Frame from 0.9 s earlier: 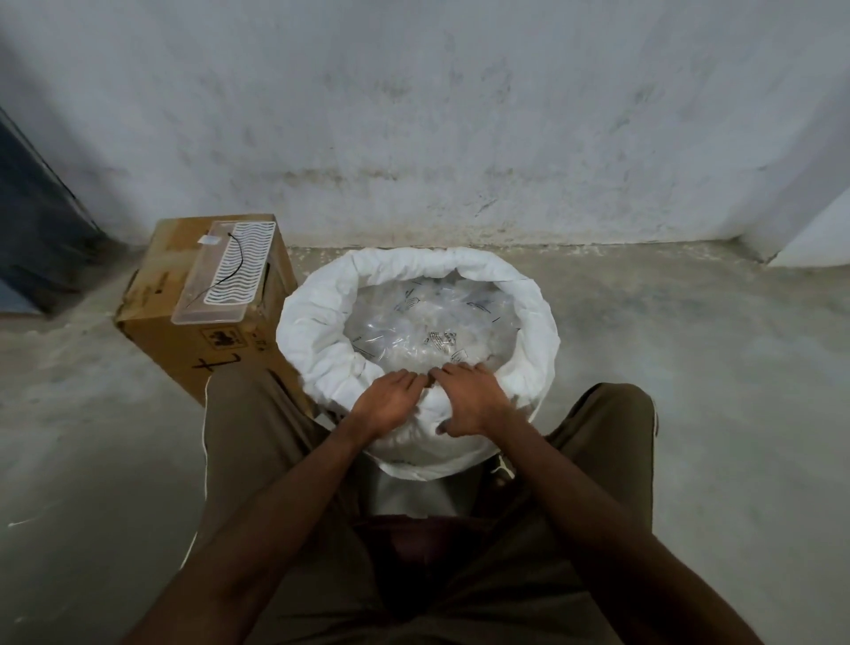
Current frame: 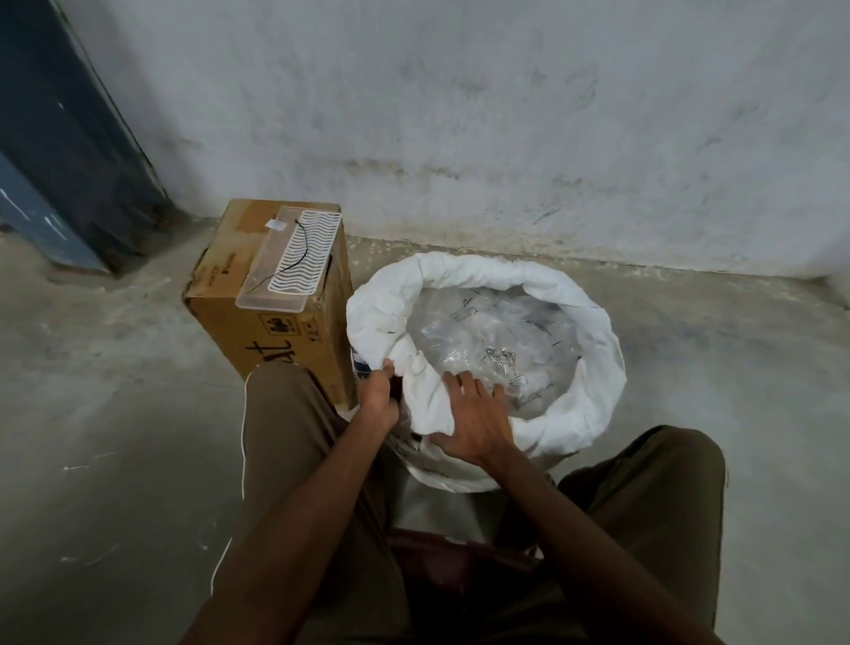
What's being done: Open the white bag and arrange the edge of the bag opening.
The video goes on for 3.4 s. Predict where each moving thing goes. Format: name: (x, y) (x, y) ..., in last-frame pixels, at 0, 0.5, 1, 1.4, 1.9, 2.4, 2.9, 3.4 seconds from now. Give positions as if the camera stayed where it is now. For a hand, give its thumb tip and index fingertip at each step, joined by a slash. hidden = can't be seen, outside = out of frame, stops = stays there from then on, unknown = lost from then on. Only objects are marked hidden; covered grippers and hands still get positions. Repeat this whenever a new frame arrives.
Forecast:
white sack of clear plastic packets: (486, 367) (480, 357) (485, 355) (487, 350) (488, 350) (484, 352) (483, 357) (476, 350)
right hand: (434, 440)/(454, 385) (433, 421)/(424, 388) (401, 420)/(413, 377) (418, 398)/(420, 370) (411, 340)/(417, 326) (433, 290)/(408, 252) (447, 262)/(449, 253) (448, 251)/(460, 250)

